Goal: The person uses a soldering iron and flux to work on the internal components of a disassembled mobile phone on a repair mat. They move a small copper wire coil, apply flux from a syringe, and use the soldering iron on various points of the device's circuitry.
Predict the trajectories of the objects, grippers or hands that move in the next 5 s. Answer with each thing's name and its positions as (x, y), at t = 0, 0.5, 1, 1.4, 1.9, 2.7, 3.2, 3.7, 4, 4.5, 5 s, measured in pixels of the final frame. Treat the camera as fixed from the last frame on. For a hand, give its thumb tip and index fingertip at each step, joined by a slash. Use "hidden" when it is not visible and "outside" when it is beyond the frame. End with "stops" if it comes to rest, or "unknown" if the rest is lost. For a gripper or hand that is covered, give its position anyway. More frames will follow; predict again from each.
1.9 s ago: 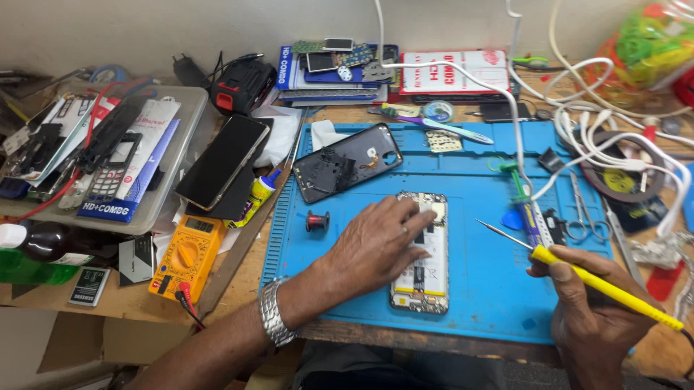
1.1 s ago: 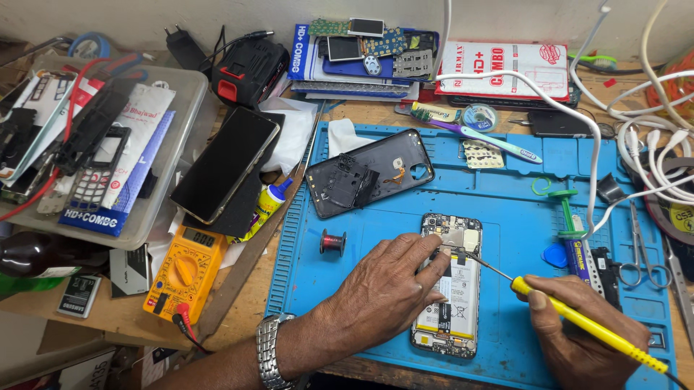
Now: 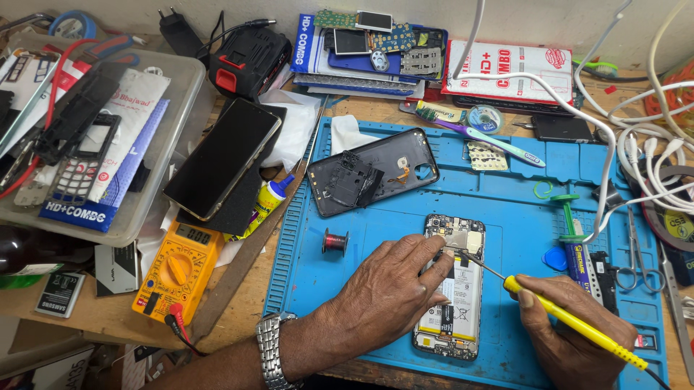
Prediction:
yellow soldering iron: (553, 310) (552, 310) (555, 309) (551, 308) (553, 309) (574, 291) (577, 300) (454, 356) (496, 368) outside outside
small copper wire spool: (335, 243) (335, 243) (335, 243) (335, 243) (335, 243) (333, 245) (331, 246) (395, 360) (372, 368) stops
left hand: (445, 311)/(449, 258) (445, 311)/(448, 258) (443, 310)/(448, 260) (445, 309)/(448, 258) (443, 310)/(448, 260) (379, 243)/(394, 207) (345, 274)/(334, 238) outside/(408, 370) outside/(392, 380) outside/(389, 381) outside/(420, 375)
right hand: (523, 289)/(528, 272) (525, 288)/(528, 272) (527, 286)/(532, 271) (522, 290)/(527, 272) (525, 289)/(529, 274) (570, 291)/(568, 281) (558, 290)/(558, 281) outside/(418, 327) outside/(469, 333) outside/(493, 356) outside/(487, 375)

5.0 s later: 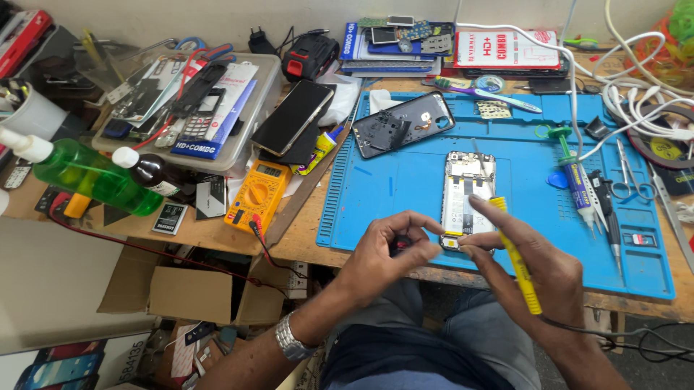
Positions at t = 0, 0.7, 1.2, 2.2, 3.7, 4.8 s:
yellow soldering iron: (507, 236) (516, 239) (518, 233) (460, 229) (544, 248) (587, 264)
small copper wire spool: (402, 245) (406, 247) (405, 238) (416, 250) hidden hidden
left hand: (433, 250)/(439, 236) (456, 271)/(452, 219) (445, 232)/(444, 232) (392, 218)/(437, 201) (486, 259)/(490, 251) (511, 261)/(505, 257)
right hand: (468, 251)/(482, 198) (473, 250)/(496, 198) (475, 251)/(503, 196) (438, 240)/(444, 203) (498, 265)/(530, 217) (541, 268)/(577, 230)

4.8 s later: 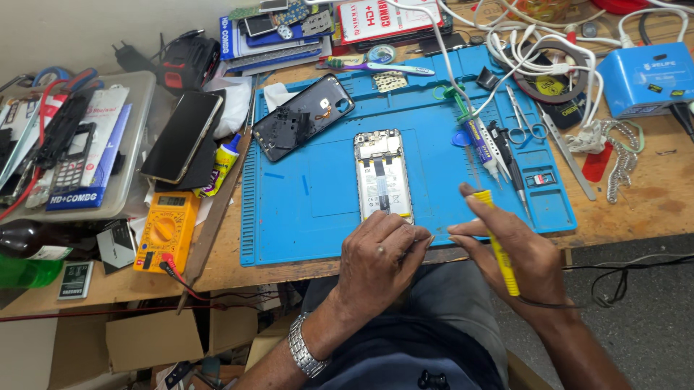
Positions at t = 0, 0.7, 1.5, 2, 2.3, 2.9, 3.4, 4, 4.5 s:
yellow soldering iron: (492, 227) (508, 236) (525, 221) (649, 264) outside (551, 274) (531, 278) stops
left hand: (427, 241)/(421, 239) (443, 249)/(440, 244) (445, 239)/(443, 238) (441, 235)/(445, 230) (424, 245)/(427, 241) (434, 232)/(438, 228) (429, 231)/(431, 229) (430, 233)/(438, 223) (434, 239)/(443, 225)
right hand: (457, 239)/(473, 198) (466, 252)/(489, 205) (476, 234)/(506, 180) (627, 263)/(646, 230) outside (527, 255)/(539, 241) (504, 259)/(513, 243) (498, 263)/(506, 250) (504, 262)/(511, 250)

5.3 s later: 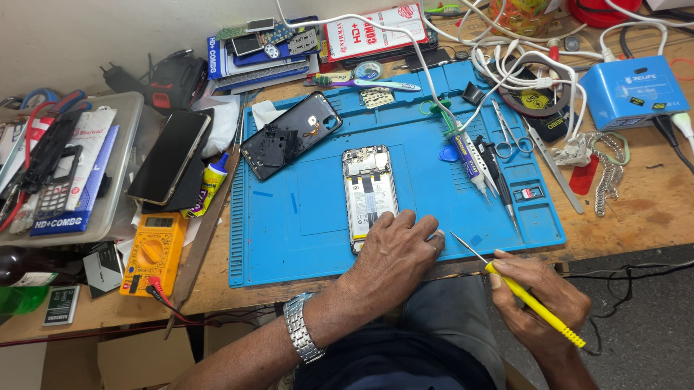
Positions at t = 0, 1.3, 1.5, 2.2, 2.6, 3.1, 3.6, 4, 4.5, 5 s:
yellow soldering iron: (517, 290) (377, 279) (405, 218) (392, 175) (385, 184) (375, 190) (376, 185) (389, 170) (415, 166) (413, 176)
opened phone with exposed battery and circuit board: (371, 198) (344, 203) (326, 198) (328, 191) stops
left hand: (427, 252)/(432, 240) (299, 206)/(299, 189) (313, 197)/(313, 187) (331, 197)/(332, 183) (331, 196)/(333, 193) (327, 199)/(332, 194) (333, 200)/(328, 196) stops
right hand: (493, 274)/(499, 261) (359, 283)/(357, 241) (385, 228)/(380, 193) (369, 196)/(362, 157) (358, 196)/(353, 170) (351, 198)/(346, 180) (355, 196)/(349, 175) (370, 182)/(364, 156) (394, 168)/(389, 149) (390, 176)/(387, 159)

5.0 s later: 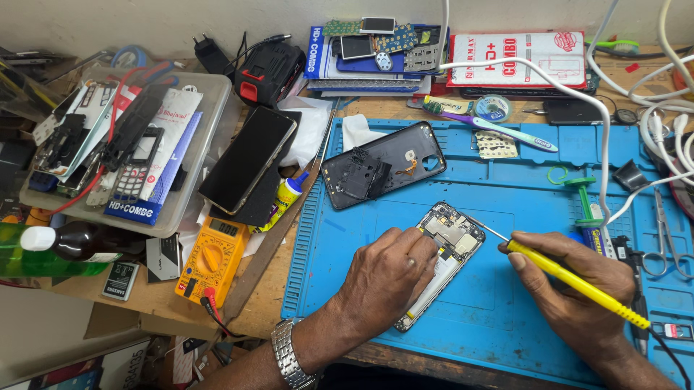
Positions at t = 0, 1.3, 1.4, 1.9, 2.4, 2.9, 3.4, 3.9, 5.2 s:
right hand: (515, 255)/(519, 233) (525, 257)/(524, 242) (525, 254)/(522, 235) (523, 265)/(519, 250) (514, 266)/(510, 252) (506, 267)/(505, 255) stops

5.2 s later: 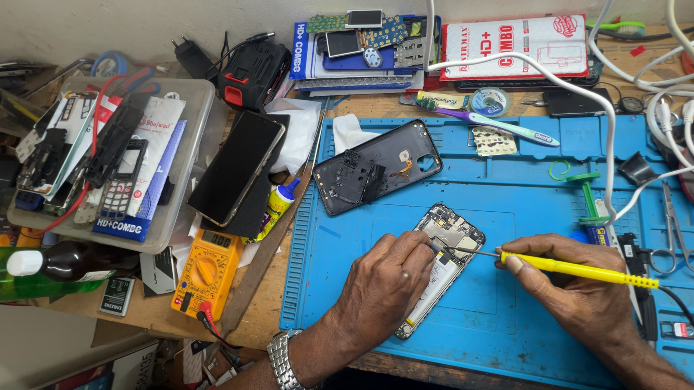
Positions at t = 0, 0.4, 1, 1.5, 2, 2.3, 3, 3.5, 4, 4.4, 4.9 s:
yellow soldering iron: (551, 265) (550, 265) (555, 262) (558, 259) (538, 295) (537, 306) (550, 292) (559, 266) (568, 276) (560, 286) (546, 291)
left hand: (429, 271)/(430, 257) (429, 272)/(430, 256) (427, 272)/(428, 258) (427, 275)/(426, 264) (454, 281)/(446, 275) (464, 290)/(455, 284) (449, 280)/(442, 277) (440, 267)/(432, 263) (441, 266)/(433, 260) stops
right hand: (513, 267)/(507, 251) (513, 266)/(506, 250) (515, 264)/(508, 248) (517, 259)/(512, 246) (481, 293)/(496, 274) (480, 294)/(493, 284) (488, 283)/(507, 266) (519, 250)/(515, 219) (525, 260)/(524, 236) (513, 268)/(516, 251) (504, 277)/(505, 261)

